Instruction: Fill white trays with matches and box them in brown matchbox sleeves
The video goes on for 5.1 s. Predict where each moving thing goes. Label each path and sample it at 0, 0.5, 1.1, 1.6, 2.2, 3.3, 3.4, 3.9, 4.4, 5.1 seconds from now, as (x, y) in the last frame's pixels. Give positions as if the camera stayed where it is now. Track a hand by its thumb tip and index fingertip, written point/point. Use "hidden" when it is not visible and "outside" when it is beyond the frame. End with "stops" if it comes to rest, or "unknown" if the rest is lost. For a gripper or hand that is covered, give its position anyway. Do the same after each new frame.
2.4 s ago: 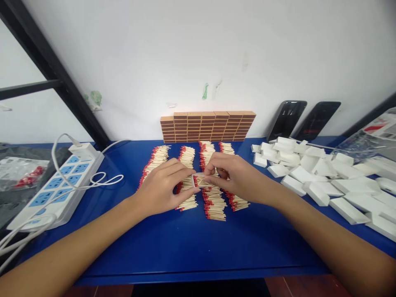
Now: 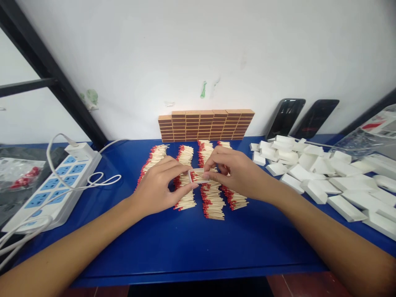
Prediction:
white matchbox tray: (199, 177) (194, 168) (194, 170) (195, 170) (196, 171) (199, 177) (201, 179) (200, 178) (196, 171) (200, 179)
small bunch of red-tipped matches: hidden hidden (210, 190) (210, 189) (208, 184) (201, 175) (201, 177) (200, 176) hidden hidden
small bunch of red-tipped matches: hidden hidden hidden hidden hidden hidden hidden hidden (211, 192) (203, 179)
left hand: (197, 185)/(196, 171) (192, 176)/(186, 165) (191, 178)/(187, 166) (191, 178)/(189, 166) (192, 180)/(190, 167) (196, 186)/(195, 171) (198, 189)/(196, 173) (197, 187)/(195, 173) (193, 180)/(190, 167) (196, 188)/(196, 173)
right hand: (205, 174)/(208, 174) (217, 194)/(220, 196) (219, 189)/(222, 193) (216, 189)/(219, 192) (219, 186)/(219, 190) (209, 175)/(214, 178) (207, 177)/(213, 178) (208, 174)/(210, 177) (220, 195)/(223, 198) (211, 182)/(218, 182)

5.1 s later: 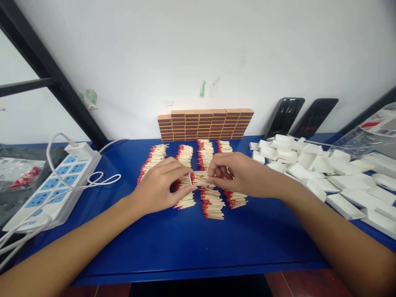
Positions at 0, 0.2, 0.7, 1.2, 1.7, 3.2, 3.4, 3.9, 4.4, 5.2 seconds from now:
small bunch of red-tipped matches: hidden hidden hidden hidden hidden (207, 184) (207, 185) (200, 181) (200, 180) hidden
right hand: (210, 182)/(217, 181) (208, 180)/(212, 183) (212, 180)/(218, 183) (217, 193)/(222, 195) (205, 176)/(212, 180) (210, 183)/(218, 186) (211, 185)/(220, 187) (203, 185)/(209, 187) (204, 182)/(209, 187) (220, 196)/(225, 199)

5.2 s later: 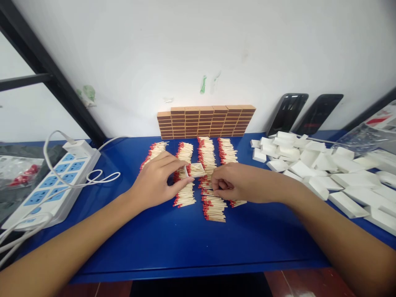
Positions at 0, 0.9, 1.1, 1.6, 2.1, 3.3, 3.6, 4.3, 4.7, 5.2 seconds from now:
white matchbox tray: (196, 171) (199, 176) (196, 172) (196, 173) (196, 173) (196, 174) (198, 176) stops
small bunch of red-tipped matches: hidden hidden hidden hidden (209, 189) (208, 187) (202, 177) (199, 177) (199, 177) hidden
left hand: (191, 179)/(189, 166) (196, 187)/(195, 172) (193, 181)/(191, 168) (193, 181)/(192, 169) (194, 182)/(192, 169) (194, 182)/(192, 169) (196, 186)/(194, 172) (197, 187)/(195, 172) (196, 186)/(195, 171) (199, 189)/(197, 174)
right hand: (220, 194)/(225, 197) (205, 177)/(209, 179) (214, 189)/(219, 190) (223, 195)/(226, 197) (227, 192)/(230, 194) (223, 189)/(227, 193) (213, 180)/(218, 184) (206, 179)/(213, 183) (207, 180)/(216, 184) (199, 184)/(207, 188)

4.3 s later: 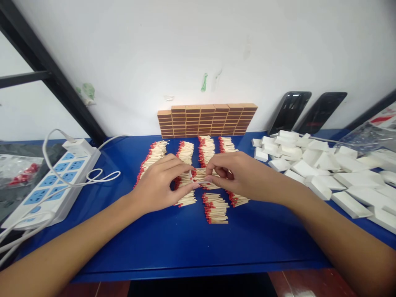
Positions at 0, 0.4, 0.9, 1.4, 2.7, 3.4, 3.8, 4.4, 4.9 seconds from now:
white matchbox tray: (200, 176) (200, 176) (199, 178) (199, 172) stops
left hand: (198, 186)/(196, 171) (197, 185)/(196, 171) (200, 189)/(198, 173) (197, 182)/(196, 168) (195, 179)/(193, 164) (193, 180)/(201, 160) (192, 179)/(197, 163) (193, 180)/(200, 166) (193, 180)/(199, 168)
right hand: (207, 178)/(214, 183) (208, 179)/(218, 184) (200, 184)/(208, 187) (211, 167)/(215, 169) (203, 164)/(211, 174) (198, 166)/(205, 173) (200, 161)/(200, 170) (199, 163)/(202, 172) (199, 165)/(203, 174)

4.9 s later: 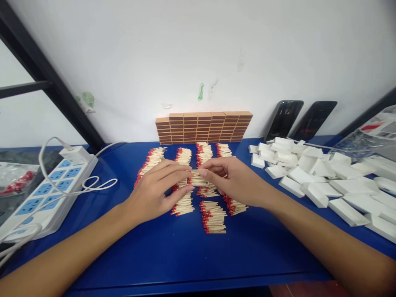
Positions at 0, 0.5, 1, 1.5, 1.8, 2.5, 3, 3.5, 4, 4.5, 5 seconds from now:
right hand: (196, 173)/(201, 182) (199, 175)/(200, 179) (200, 179)/(202, 180) (202, 174)/(203, 176) (203, 171)/(203, 174) (196, 182)/(198, 179) (194, 183)/(199, 180) (196, 184)/(201, 182) (196, 185)/(202, 184) (198, 176)/(203, 184) (197, 180)/(202, 180)

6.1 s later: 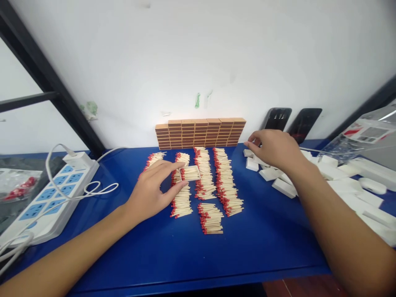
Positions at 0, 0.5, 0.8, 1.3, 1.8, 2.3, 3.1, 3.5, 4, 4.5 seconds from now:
white matchbox tray: (190, 173) (186, 172) (181, 168) (175, 161) (174, 159) (177, 162) (181, 165) (180, 173) hidden hidden
brown matchbox sleeve: (174, 123) (174, 123) (174, 123) (174, 122) (191, 116) (203, 159) (199, 163) (193, 172) (187, 183) (144, 145)
left hand: (185, 183)/(186, 167) (182, 181)/(181, 164) (179, 176)/(176, 161) (172, 169)/(171, 156) (170, 166)/(168, 153) (174, 168)/(172, 155) (178, 173)/(176, 158) (183, 184)/(180, 164) (187, 201)/(186, 175) (145, 148)/(139, 144)
right hand: (247, 144)/(249, 146) (242, 126)/(241, 134) (194, 125)/(198, 122) (173, 122)/(176, 122) (192, 116)/(197, 115) (202, 167)/(205, 156) (198, 172)/(196, 157) (191, 183)/(188, 165) (188, 195)/(183, 176) (208, 158)/(203, 154)

